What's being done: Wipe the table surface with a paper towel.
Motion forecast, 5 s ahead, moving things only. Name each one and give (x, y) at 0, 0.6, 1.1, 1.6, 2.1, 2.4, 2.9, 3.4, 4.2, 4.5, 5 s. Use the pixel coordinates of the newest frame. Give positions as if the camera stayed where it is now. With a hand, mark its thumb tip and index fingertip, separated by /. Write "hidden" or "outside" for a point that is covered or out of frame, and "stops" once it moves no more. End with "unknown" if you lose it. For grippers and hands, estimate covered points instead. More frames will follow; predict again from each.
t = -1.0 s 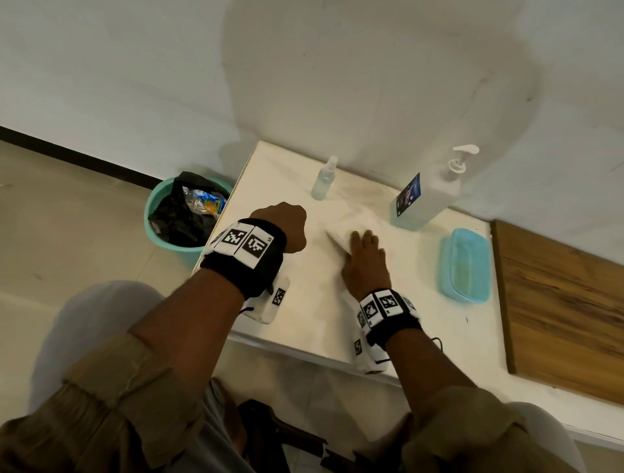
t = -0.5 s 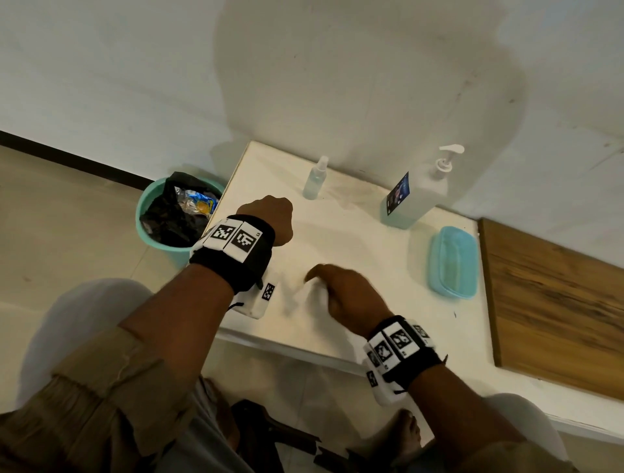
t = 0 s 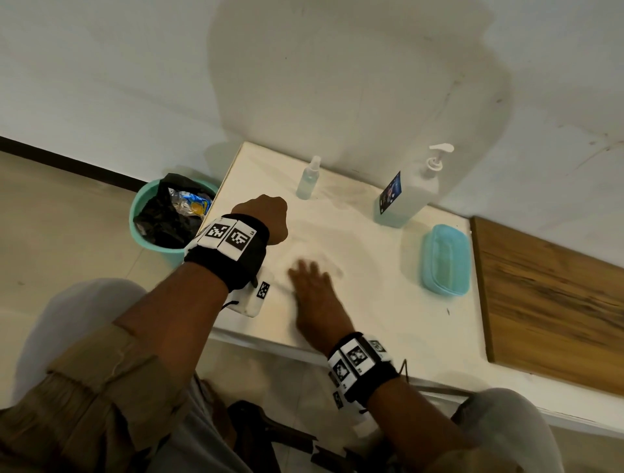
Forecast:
white paper towel: (307, 261) (341, 256) (283, 285) (357, 252) (263, 224) (319, 226) (272, 311) (283, 283) (304, 245) (249, 326) (356, 231)
left hand: (276, 226)/(277, 215) (278, 227)/(277, 217) (270, 240)/(269, 224) (248, 285)/(248, 219) (248, 285)/(239, 216) (247, 285)/(239, 216) (248, 283)/(239, 215) (249, 275)/(239, 219) (251, 276)/(240, 223) stops
right hand: (310, 298)/(298, 266) (351, 278)/(345, 257) (293, 313)/(267, 293) (371, 283)/(360, 252) (286, 246)/(256, 224) (336, 252)/(316, 224) (312, 322)/(274, 306) (297, 321)/(273, 286) (317, 281)/(295, 257) (281, 340)/(247, 326) (357, 254)/(351, 234)

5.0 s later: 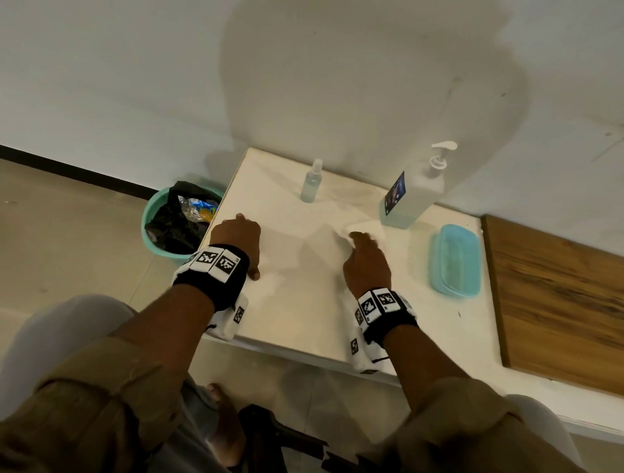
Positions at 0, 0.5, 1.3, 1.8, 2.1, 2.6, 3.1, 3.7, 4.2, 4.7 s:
white paper towel: (360, 232) (280, 267) (337, 280) (352, 280) (364, 278) (326, 262) (194, 183) (202, 196) (202, 207) (203, 225)
left hand: (256, 280)/(245, 232) (254, 280)/(246, 238) (312, 298)/(344, 260) (339, 265)/(340, 257) (320, 261)/(330, 266) (308, 258)/(305, 259) (191, 186)/(176, 179) (204, 207)/(195, 199) (220, 190)/(210, 181) (332, 265)/(323, 248)
right hand: (361, 255)/(355, 236) (296, 300)/(271, 287) (355, 286)/(343, 280) (374, 282)/(375, 277) (386, 283)/(380, 284) (372, 281)/(362, 274) (360, 292)/(346, 290) (363, 300)/(351, 297) (362, 302)/(350, 299) (400, 299)/(388, 292)

